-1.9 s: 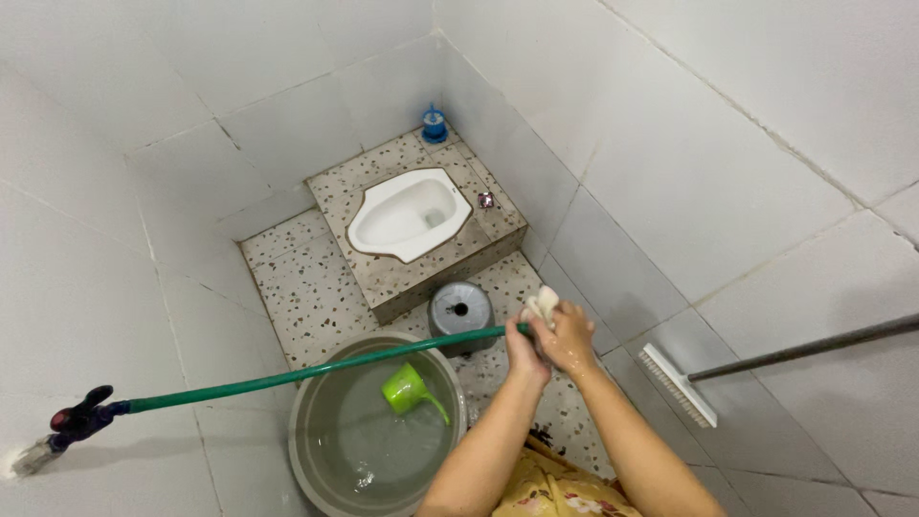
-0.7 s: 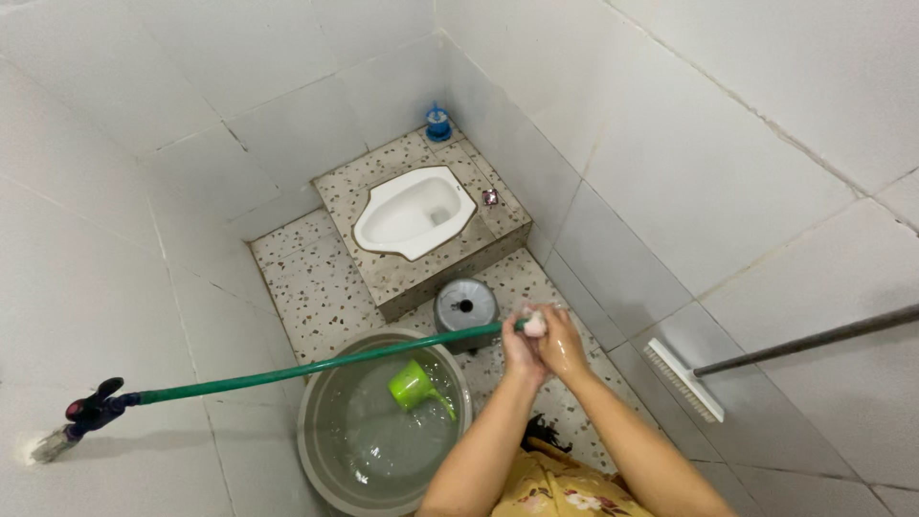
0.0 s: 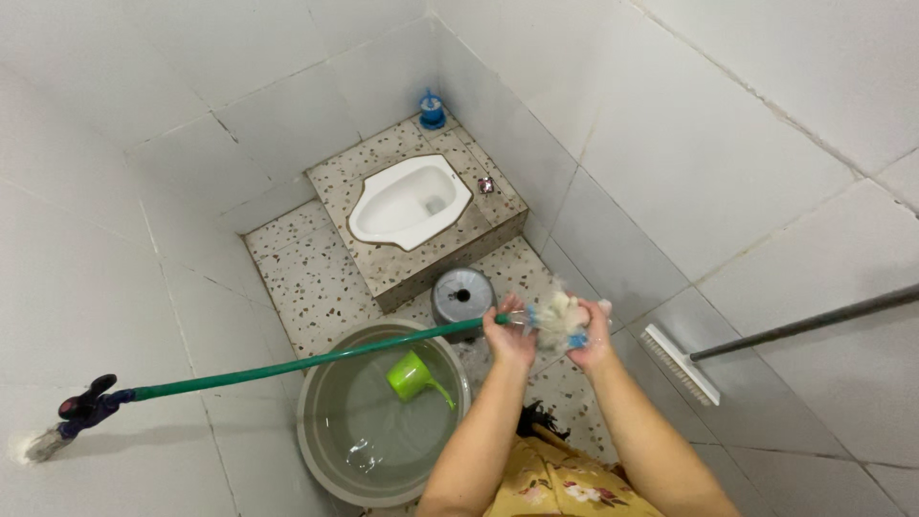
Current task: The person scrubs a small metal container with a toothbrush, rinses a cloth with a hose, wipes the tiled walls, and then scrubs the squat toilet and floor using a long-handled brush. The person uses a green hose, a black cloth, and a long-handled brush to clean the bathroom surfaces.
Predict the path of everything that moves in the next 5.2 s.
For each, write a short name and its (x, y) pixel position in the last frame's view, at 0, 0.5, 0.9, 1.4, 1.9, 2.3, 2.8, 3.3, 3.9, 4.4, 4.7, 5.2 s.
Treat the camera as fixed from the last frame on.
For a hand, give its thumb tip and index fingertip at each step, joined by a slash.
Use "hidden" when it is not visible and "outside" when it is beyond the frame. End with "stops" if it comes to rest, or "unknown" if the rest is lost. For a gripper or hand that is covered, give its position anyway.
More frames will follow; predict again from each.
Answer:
green hose: (316, 362) (323, 361) (324, 362) (318, 371) (316, 373) (318, 377) (285, 392) (276, 387) hidden hidden hidden (256, 449)
cream, pink and blue mesh bath puff: (561, 322) (547, 303) (566, 320) (546, 314) (537, 308) (547, 337) (559, 342) (514, 340) (754, 375) outside outside hidden
left hand: (492, 311)/(513, 295) (508, 316)/(522, 306) (511, 308)/(519, 302) (511, 311)/(525, 296) (508, 314)/(530, 307) (490, 310)/(516, 316) (246, 392)/(265, 393) (261, 380)/(222, 357) (737, 371)/(720, 353) outside (894, 367)/(893, 364) (557, 342)/(561, 339)
right hand: (582, 302)/(563, 296) (537, 298)/(537, 295) (554, 304)/(549, 304) (544, 296)/(544, 294) (522, 313)/(528, 311) (544, 308)/(538, 315) (567, 317)/(562, 317) (527, 313)/(514, 311) (751, 383)/(765, 369) outside outside (741, 395)/(786, 368)

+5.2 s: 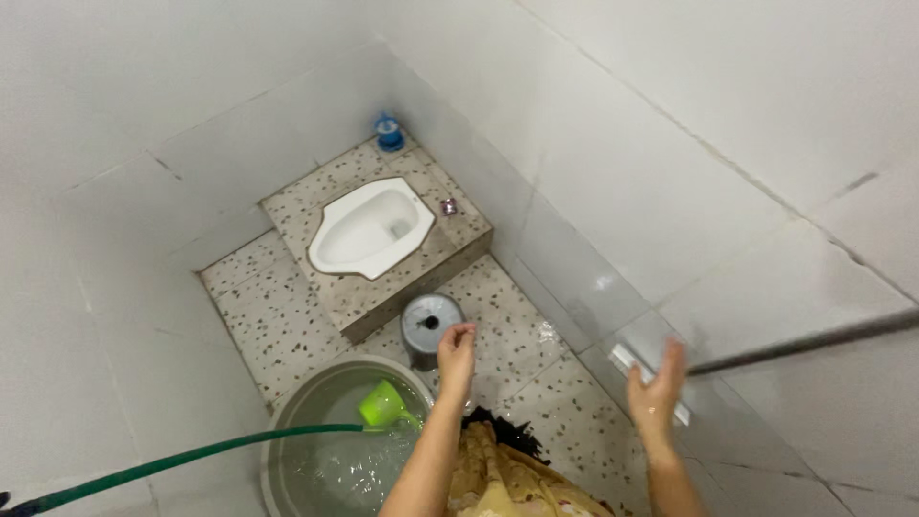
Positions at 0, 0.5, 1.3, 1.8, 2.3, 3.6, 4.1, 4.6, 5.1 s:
small black and pink sachet: (449, 207) (449, 207) (449, 207) (424, 228) (365, 230) outside outside hidden hidden
left hand: (470, 331)/(475, 328) (374, 309)/(378, 307) (389, 291)/(392, 290) (390, 312)/(392, 312) (381, 247)/(364, 237) outside outside outside outside
right hand: (633, 367)/(669, 340) (447, 274)/(443, 269) (434, 232)/(428, 221) (426, 238)/(426, 232) (382, 245)/(380, 242) outside outside outside outside

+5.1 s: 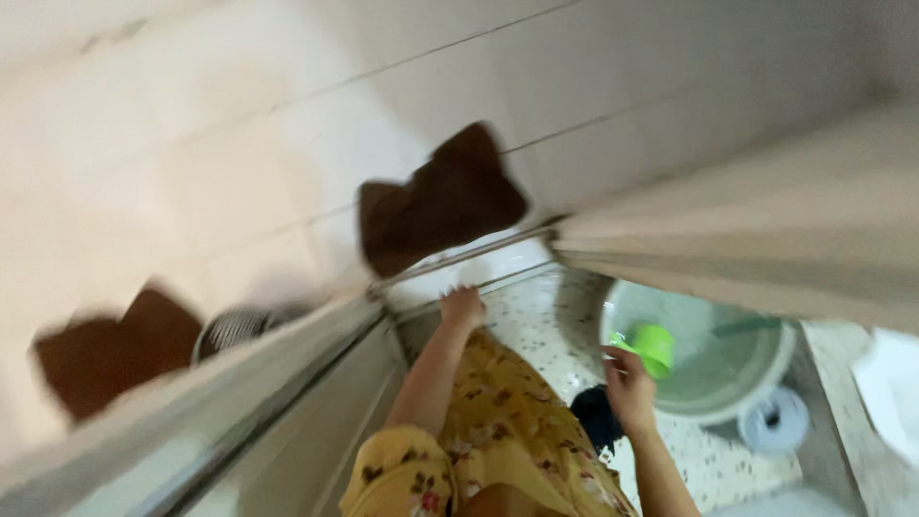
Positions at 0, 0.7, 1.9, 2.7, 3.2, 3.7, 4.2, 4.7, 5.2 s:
lime green water dipper: (650, 350) (650, 350) (727, 471) outside outside outside hidden hidden hidden
black cloth: (595, 416) (595, 416) (670, 500) outside outside outside outside outside outside
left hand: (480, 306)/(470, 291) (713, 471)/(709, 464) (700, 478)/(699, 475) outside outside/(800, 507) outside outside outside outside
right hand: (610, 364)/(608, 350) outside outside outside outside outside outside outside outside

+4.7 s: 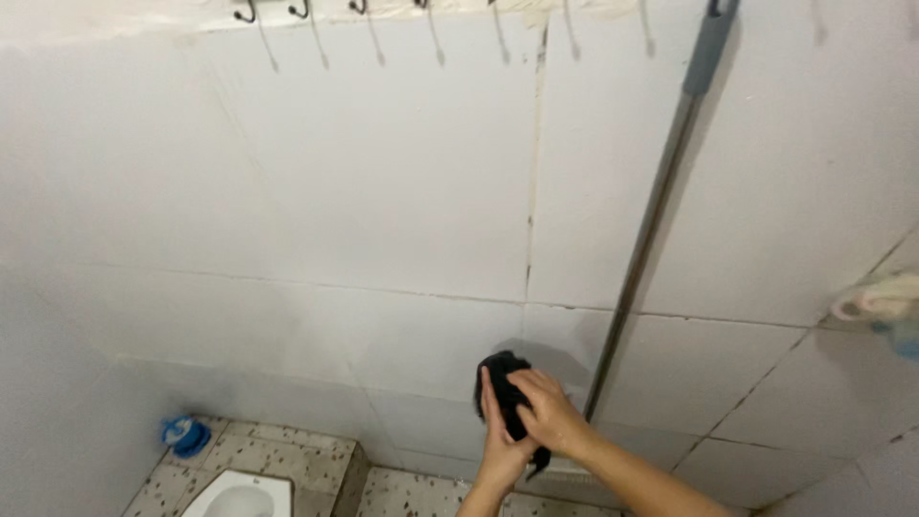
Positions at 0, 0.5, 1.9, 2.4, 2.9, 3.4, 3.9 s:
black cloth: (507, 395) (549, 381) (687, 359) (834, 184) (664, 429) (622, 414) (788, 130)
left hand: (537, 435)/(485, 374) (556, 393)/(511, 351) (579, 416)/(585, 407) (540, 436)/(544, 428) (600, 449)/(607, 439) (587, 418)/(581, 383) (536, 410)/(536, 397)
right hand: (522, 403)/(512, 376) (602, 335)/(598, 319) (640, 351)/(687, 315) (765, 163)/(886, 102) (667, 419)/(685, 401) (637, 402)/(629, 409) (715, 156)/(766, 103)

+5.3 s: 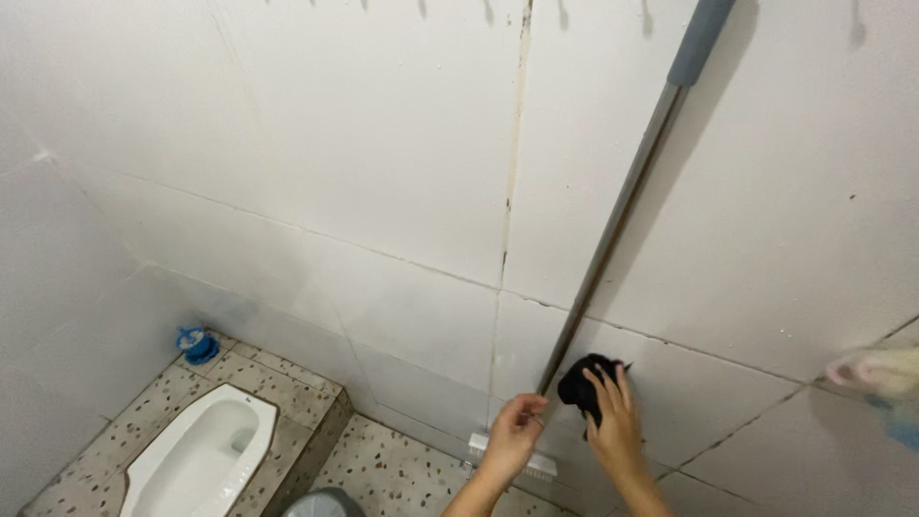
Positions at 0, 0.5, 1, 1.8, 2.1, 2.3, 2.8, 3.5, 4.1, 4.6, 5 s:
black cloth: (590, 385) (533, 256) (535, 244) (409, 88) (408, 296) (464, 361) (532, 167) (266, 140) (359, 255) (418, 296) (441, 404)
left hand: (540, 420)/(544, 398) (522, 260)/(486, 210) (591, 279)/(572, 239) (487, 90)/(423, 15) (436, 283)/(388, 265) (484, 348)/(443, 326) (614, 187)/(586, 134) (340, 145)/(256, 107) (385, 227)/(335, 224) (439, 300)/(409, 274) (339, 485)/(314, 473)
right hand: (585, 411)/(586, 373) (669, 319)/(691, 283) (707, 301)/(745, 277) (717, 309)/(752, 293) (720, 307)/(755, 291) (710, 302)/(739, 287) (570, 363)/(585, 362) (603, 296)/(643, 264) (574, 314)/(577, 304) (488, 354)/(495, 330) (442, 388)/(429, 390)

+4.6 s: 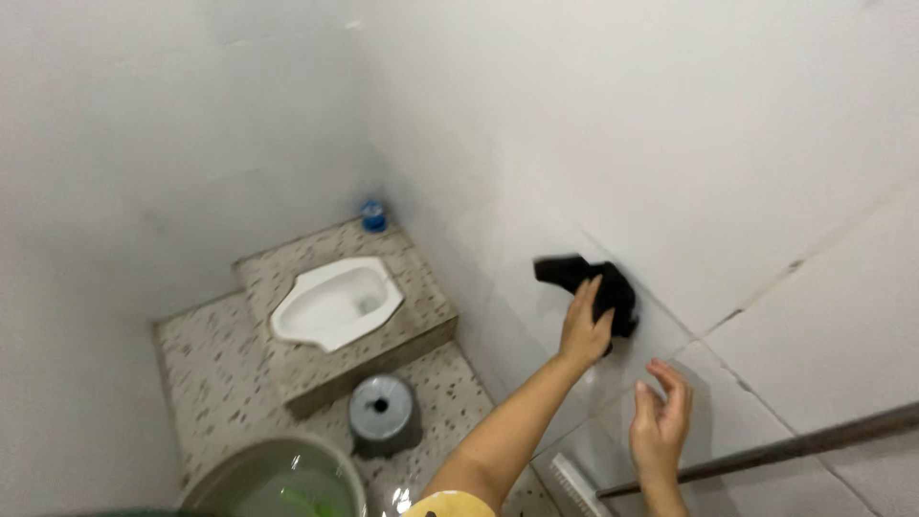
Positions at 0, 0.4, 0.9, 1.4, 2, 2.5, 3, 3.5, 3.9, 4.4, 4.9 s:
green hose: hidden (160, 427) (197, 432) (269, 421) (266, 425) (217, 466) (267, 431) (270, 421) (271, 408) (299, 402) (359, 400)
black cloth: (596, 293) (544, 392) (534, 454) (482, 439) (489, 407) (424, 429) (490, 437) (489, 421) (498, 386) (502, 345) (462, 375)
left hand: (614, 307)/(598, 269) (435, 401)/(419, 378) (248, 410)/(231, 402) (324, 393)/(335, 388) (320, 399)/(328, 394) (391, 419)/(406, 390) (406, 328)/(417, 309) (410, 347)/(419, 330) (398, 345)/(403, 330) (421, 362)/(434, 342) (436, 382)/(438, 369)
right hand: (647, 382)/(664, 365) (554, 380)/(538, 374) (540, 435)/(531, 426) (486, 411)/(495, 408) (496, 384)/(519, 367) (429, 388)/(426, 389) (502, 407)/(504, 398) (517, 396)/(499, 396) (515, 382)/(515, 371) (515, 343)/(538, 323) (477, 357)/(475, 337)

